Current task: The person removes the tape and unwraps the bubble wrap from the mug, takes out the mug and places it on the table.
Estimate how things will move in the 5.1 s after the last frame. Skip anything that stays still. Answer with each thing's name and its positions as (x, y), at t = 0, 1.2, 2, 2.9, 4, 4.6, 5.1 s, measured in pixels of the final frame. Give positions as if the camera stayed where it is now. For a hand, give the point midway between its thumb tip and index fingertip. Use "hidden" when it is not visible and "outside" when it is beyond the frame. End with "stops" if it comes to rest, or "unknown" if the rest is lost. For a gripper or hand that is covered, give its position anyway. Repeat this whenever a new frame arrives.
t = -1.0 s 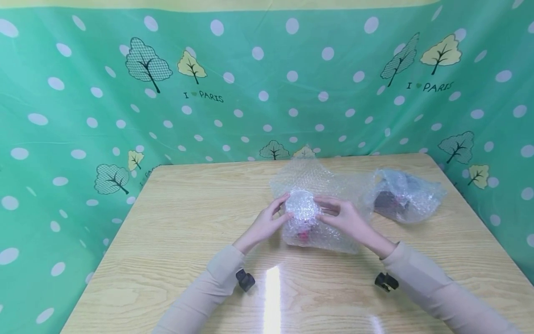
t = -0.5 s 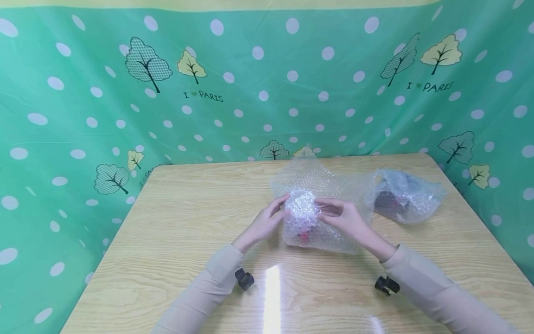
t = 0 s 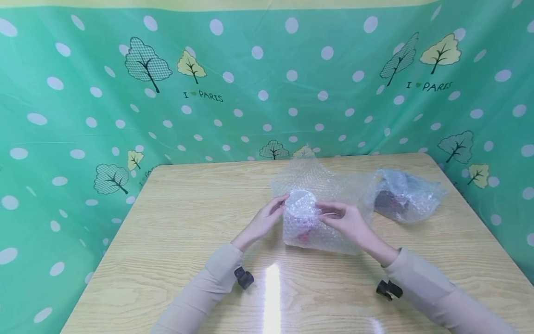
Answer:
clear bubble wrap sheet: (321, 204) (322, 208) (321, 210) (321, 214) (321, 217) stops
right hand: (316, 213) (323, 238) (323, 257) (320, 274) (317, 288) (319, 280) (322, 266)

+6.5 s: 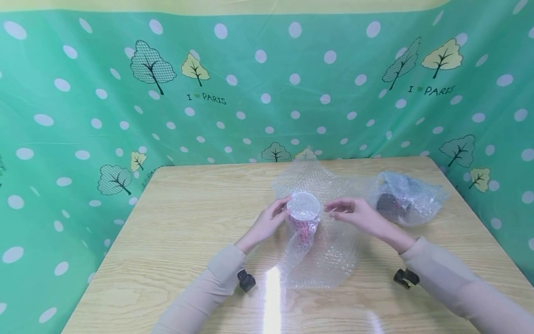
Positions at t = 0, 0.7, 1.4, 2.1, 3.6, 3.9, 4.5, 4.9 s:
left hand: (288, 205) (288, 205) (288, 205) (288, 205) (286, 207) (291, 212) (296, 218) (294, 218)
right hand: (327, 212) (322, 208) (316, 207) stops

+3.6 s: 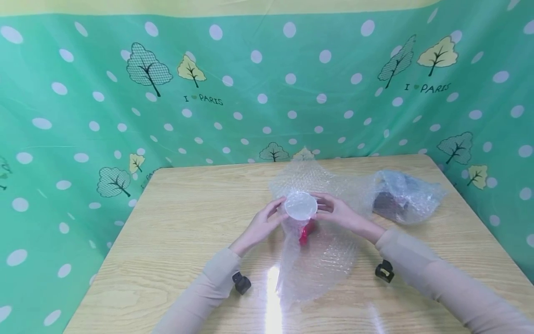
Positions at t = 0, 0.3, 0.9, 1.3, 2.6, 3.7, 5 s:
clear bubble wrap sheet: (317, 225) (317, 227) (318, 227) (317, 227) (314, 230) hidden (305, 232)
left hand: (284, 207) (289, 212) (293, 218) (291, 218) (271, 222) unknown

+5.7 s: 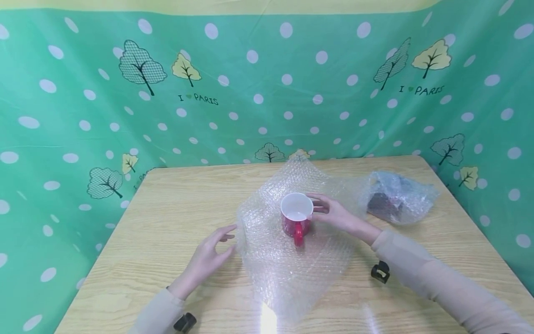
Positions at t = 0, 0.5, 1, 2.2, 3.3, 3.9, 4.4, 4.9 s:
red mug with white inside: (296, 216) (296, 216) (296, 216) (296, 216) (297, 216) (297, 217) (302, 215) (319, 208)
left hand: (231, 239) (218, 228) (234, 203) (279, 196) (282, 199) (282, 202) (285, 200) (302, 194)
right hand: (303, 206) (310, 210) (316, 219) (303, 236) (296, 239) (299, 240) (306, 240) (327, 237)

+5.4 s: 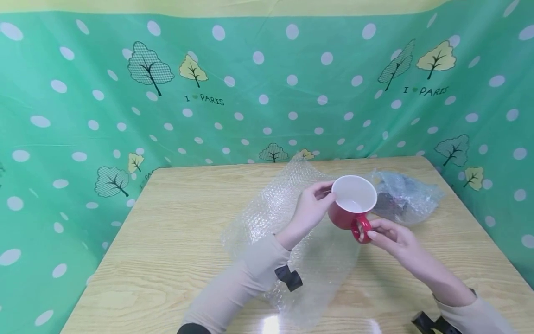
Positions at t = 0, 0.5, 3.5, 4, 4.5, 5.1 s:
red mug with white inside: (352, 204) (382, 204) (438, 245) stops
left hand: (335, 189) (366, 189) (427, 230) (427, 229) (428, 235) (398, 224)
right hand: (364, 233) (397, 237) unknown

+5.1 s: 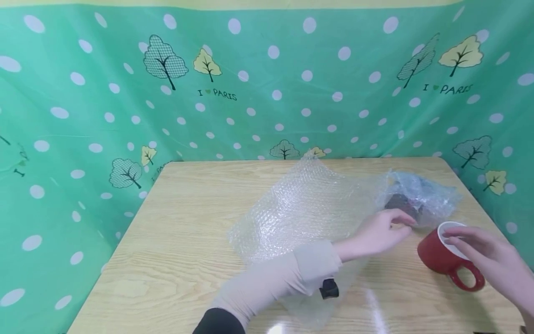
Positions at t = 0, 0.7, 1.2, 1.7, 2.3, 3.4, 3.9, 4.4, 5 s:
clear bubble wrap sheet: (312, 230) (312, 230) (312, 230) (312, 231) (307, 231) (280, 233) (261, 231) (241, 230) (216, 227)
left hand: (414, 227) (344, 212) (307, 221) (291, 234) (281, 247) (253, 252) (234, 253) (218, 252) (195, 252)
right hand: (448, 240) (400, 226) (385, 228) (375, 234) (367, 236) (336, 229) (314, 225) (293, 218) (267, 215)

